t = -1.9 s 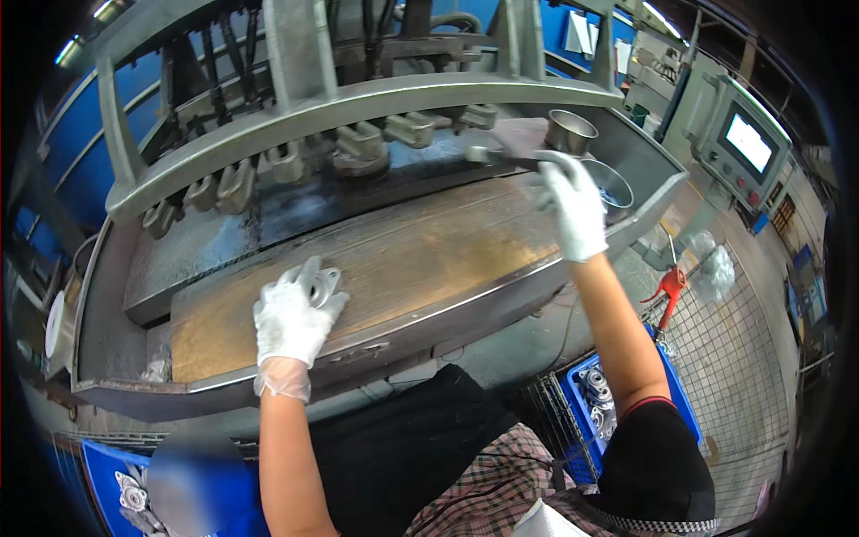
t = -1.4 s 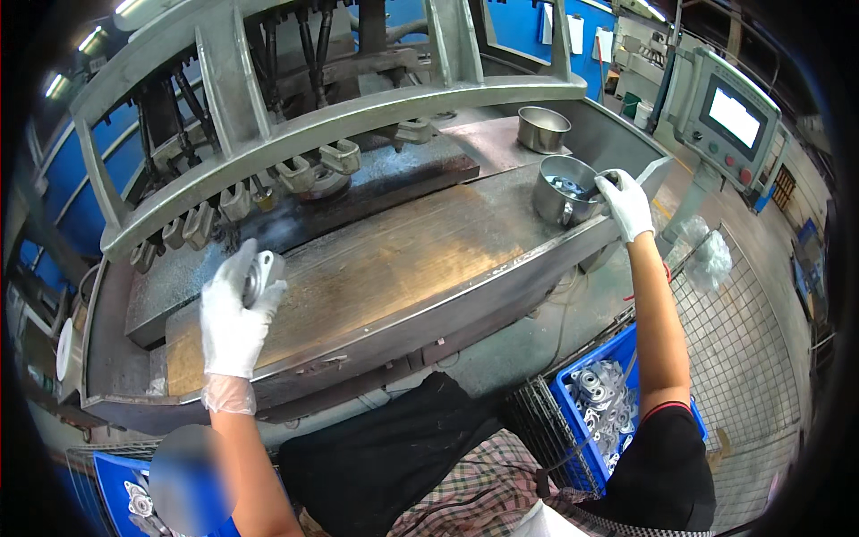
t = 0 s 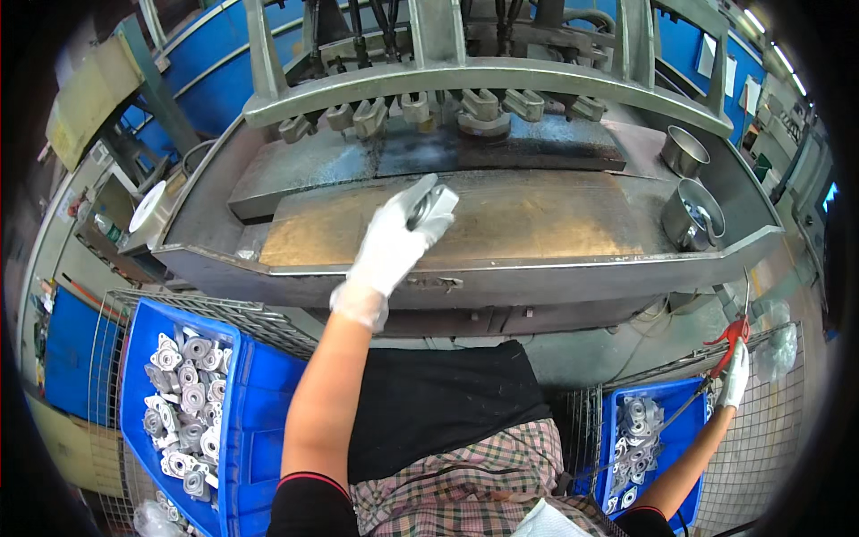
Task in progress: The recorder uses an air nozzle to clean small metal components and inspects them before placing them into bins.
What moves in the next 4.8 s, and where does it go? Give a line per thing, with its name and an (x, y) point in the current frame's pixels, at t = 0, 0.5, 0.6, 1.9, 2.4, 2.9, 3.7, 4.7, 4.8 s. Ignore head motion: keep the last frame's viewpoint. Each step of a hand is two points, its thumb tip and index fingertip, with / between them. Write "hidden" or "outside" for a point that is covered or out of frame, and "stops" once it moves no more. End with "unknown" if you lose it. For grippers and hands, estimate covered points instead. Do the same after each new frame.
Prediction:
red air blow gun: (735, 333) (732, 299) (648, 311) (443, 369) (449, 365) (442, 366) (430, 373) (429, 350) (421, 346)
oval metal flange casting: (431, 207) (427, 349) (416, 352) (413, 350) (411, 349) (406, 354) (413, 350) stops
left hand: (444, 218)/(429, 179) (402, 332)/(433, 333) (394, 337)/(421, 337) (390, 342)/(405, 331) (407, 350)/(403, 334) (406, 342)/(420, 330) (396, 348)/(401, 337) (399, 341)/(409, 329) (397, 342)/(412, 332)
right hand: (740, 343)/(737, 340) (736, 315)/(729, 306) (657, 329)/(648, 319) (450, 383)/(464, 369) (459, 376)/(473, 364) (461, 374)/(475, 363) (440, 383)/(456, 372) (437, 361)/(452, 352) (433, 354)/(449, 347)

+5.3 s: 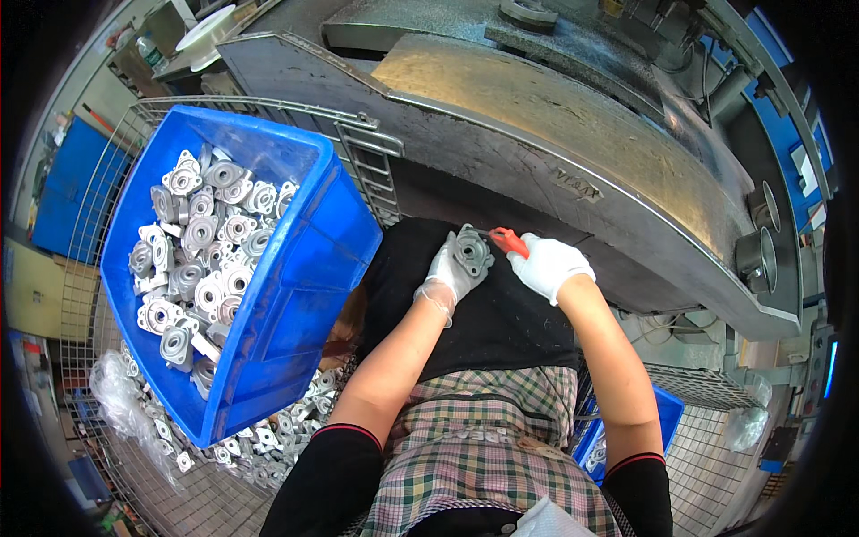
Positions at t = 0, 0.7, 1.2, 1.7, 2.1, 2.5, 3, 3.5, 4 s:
red air blow gun: (507, 242) (520, 243) (524, 248) (754, 333) (747, 382) (747, 382) (747, 382) hidden hidden
oval metal flange casting: (471, 251) (469, 250) (468, 249) (498, 251) (574, 288) (616, 363) hidden hidden hidden
left hand: (449, 234)/(472, 229) (449, 234)/(475, 231) (449, 233)/(476, 231) (476, 224)/(510, 235) (570, 260)/(587, 272) (601, 331)/(594, 321) (449, 213)/(441, 190) (229, 326)/(220, 293) (186, 247)/(176, 233)
right hand: (516, 255)/(528, 252) (526, 256)/(538, 254) (529, 261)/(541, 258) (737, 335)/(740, 331) (722, 371)/(738, 361) (622, 371)/(632, 349) (669, 352)/(668, 345) (590, 57)/(585, 44) (559, 26)/(558, 19)

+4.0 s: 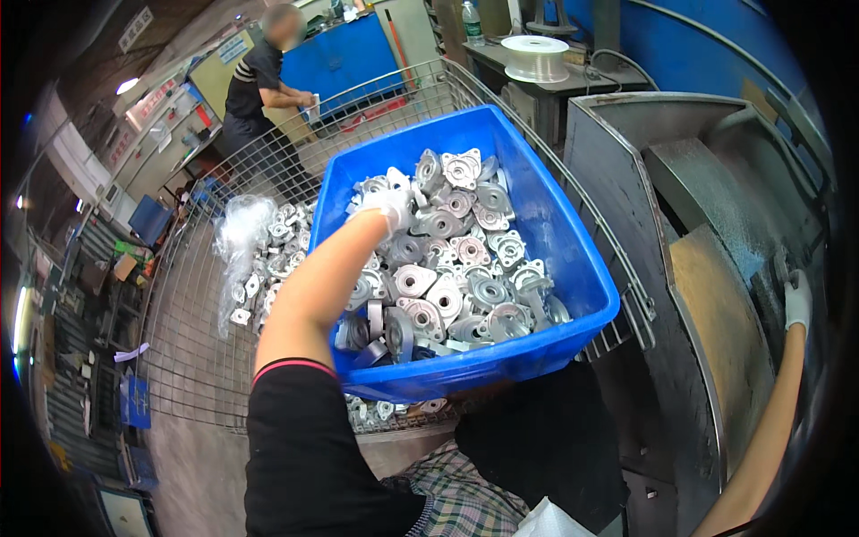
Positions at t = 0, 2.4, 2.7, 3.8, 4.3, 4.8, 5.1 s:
oval metal flange casting: (784, 266) (750, 438) stops
oval metal flange casting: hidden (727, 344) (732, 343) (733, 344) (717, 222) (429, 114) (444, 110)
left hand: (411, 220)/(410, 200) (737, 359)/(727, 335) (723, 355)/(726, 333) (726, 355)/(724, 336) (709, 211)/(716, 209) (398, 119)/(418, 99) (404, 120)/(429, 101)

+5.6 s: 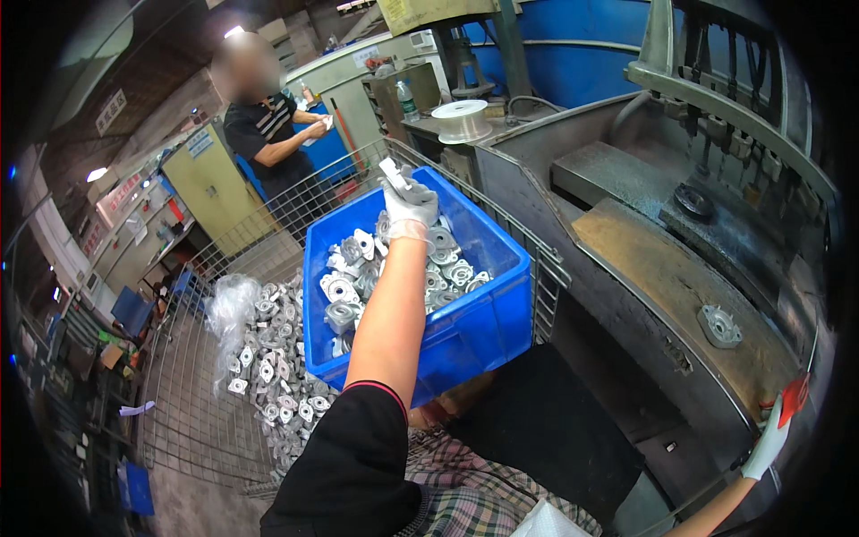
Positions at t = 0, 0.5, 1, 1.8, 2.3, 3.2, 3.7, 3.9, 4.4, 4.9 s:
red air blow gun: (793, 399) (786, 403) (785, 406) (785, 409) (784, 408) (780, 412) stops
oval metal flange casting: (396, 176) (410, 173) (442, 176) (495, 190) (445, 176) (464, 180) (502, 198) (502, 199) (502, 200) (489, 200)
left hand: (379, 179)/(402, 169) (391, 165)/(420, 167) (423, 167)/(436, 160) (500, 194)/(496, 188) (428, 169)/(440, 167) (446, 161)/(461, 163) (505, 208)/(498, 203) (502, 204)/(496, 203) (511, 216)/(493, 188) (501, 212)/(490, 195)

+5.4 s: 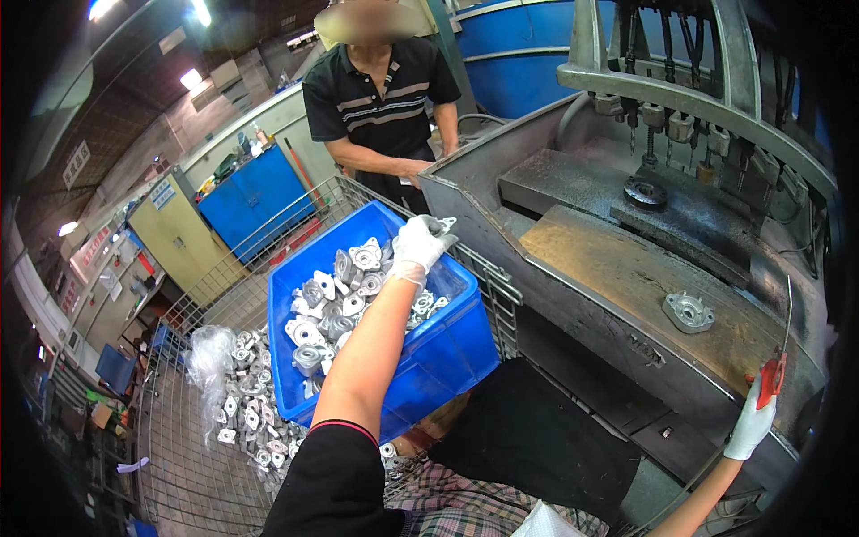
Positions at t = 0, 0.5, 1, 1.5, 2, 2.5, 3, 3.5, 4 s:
red air blow gun: (772, 379) (772, 377) (772, 377) (772, 378) (775, 381) (762, 382) (757, 389) (758, 400) (760, 385)
oval metal flange casting: (439, 226) (441, 225) (440, 226) (441, 226) (448, 226) (516, 177) (644, 192) stops
left hand: (454, 240)/(440, 231) (451, 241)/(436, 235) (452, 242)/(437, 235) (453, 240)/(440, 233) (454, 236)/(441, 232) (514, 195)/(505, 182) (637, 200)/(629, 188) (628, 187)/(636, 182) (677, 262)/(669, 237)
right hand: (760, 381)/(771, 366) (761, 380)/(769, 368) (761, 379)/(768, 368) (762, 379)/(768, 368) (760, 381)/(767, 370) (751, 381)/(758, 379) (746, 387)/(754, 384) (745, 397)/(757, 387) (749, 382)/(757, 379)

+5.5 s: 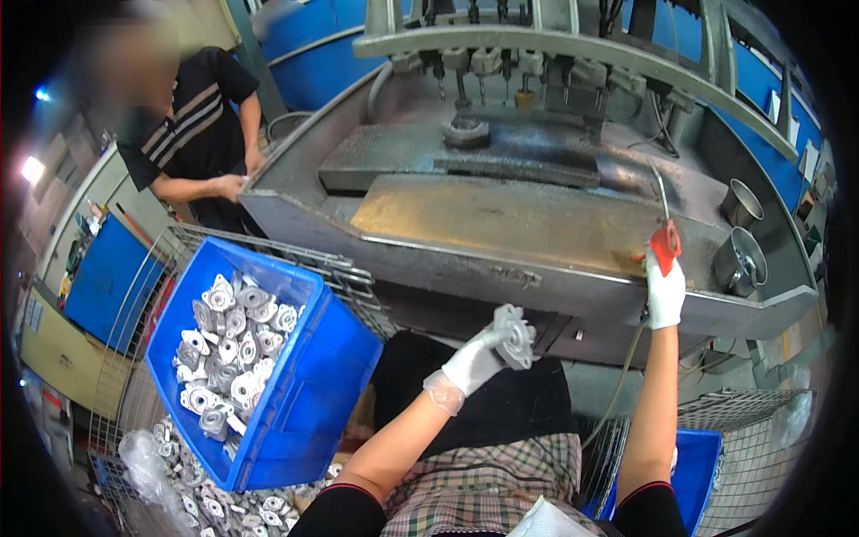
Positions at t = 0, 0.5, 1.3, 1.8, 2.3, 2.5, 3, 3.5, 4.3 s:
red air blow gun: (664, 246) (656, 260) (587, 256) (587, 256) (587, 256) (587, 256) (587, 256) (636, 250) (517, 379)
oval metal flange casting: (511, 337) (460, 352) (465, 352) (460, 353) (460, 354) (464, 353) (461, 352) (460, 341) (451, 347)
left hand: (505, 332)/(517, 310) (455, 339)/(452, 339) (466, 342)/(465, 341) (461, 344)/(461, 342) (461, 346)/(458, 345) (464, 343)/(459, 342) (458, 346)/(462, 350) (451, 331)/(457, 330) (453, 337)/(450, 339)
right hand: (649, 253)/(648, 253) (643, 276)/(653, 259) (420, 494)/(384, 475) (419, 498)/(388, 494) (475, 528)/(429, 516) (477, 536)/(434, 524) (557, 336)/(561, 319) (624, 286)/(637, 255) (522, 396)/(530, 393)

